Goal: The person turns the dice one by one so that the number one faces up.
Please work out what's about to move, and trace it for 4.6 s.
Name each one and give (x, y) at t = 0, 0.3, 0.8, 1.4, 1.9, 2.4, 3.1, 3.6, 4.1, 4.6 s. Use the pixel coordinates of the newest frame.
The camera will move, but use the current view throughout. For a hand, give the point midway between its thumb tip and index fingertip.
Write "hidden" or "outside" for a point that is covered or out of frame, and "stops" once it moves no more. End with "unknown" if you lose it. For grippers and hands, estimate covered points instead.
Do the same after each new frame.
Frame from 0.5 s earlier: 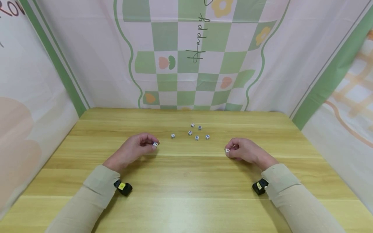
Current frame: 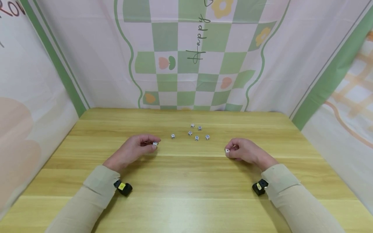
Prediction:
small white die: (155, 144) (155, 143) (155, 143) (154, 145) (152, 147) (152, 149) (151, 148) (150, 148) stops
left hand: (165, 144) (165, 144) (164, 144) (163, 145) (161, 148) (161, 149) (160, 149) (158, 149) stops

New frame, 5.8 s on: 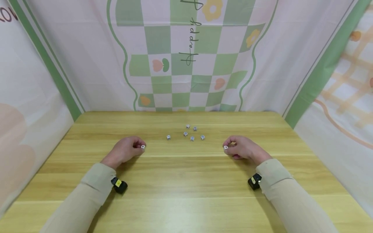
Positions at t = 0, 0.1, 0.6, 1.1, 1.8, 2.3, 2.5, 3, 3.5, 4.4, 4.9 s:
right hand: (231, 150) (231, 149) (232, 148) (236, 148) (220, 148) (207, 144) (204, 142) (198, 138) (197, 139) (196, 141) (196, 146)

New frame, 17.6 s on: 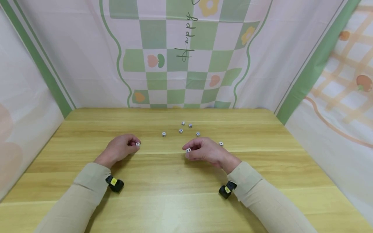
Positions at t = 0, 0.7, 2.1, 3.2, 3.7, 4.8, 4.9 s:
small white die: (189, 150) (188, 151) (199, 150) (215, 144) (224, 140) (228, 141) (228, 141)
right hand: (193, 152) (192, 153) (205, 153) (222, 146) (231, 143) (235, 144) (234, 144)

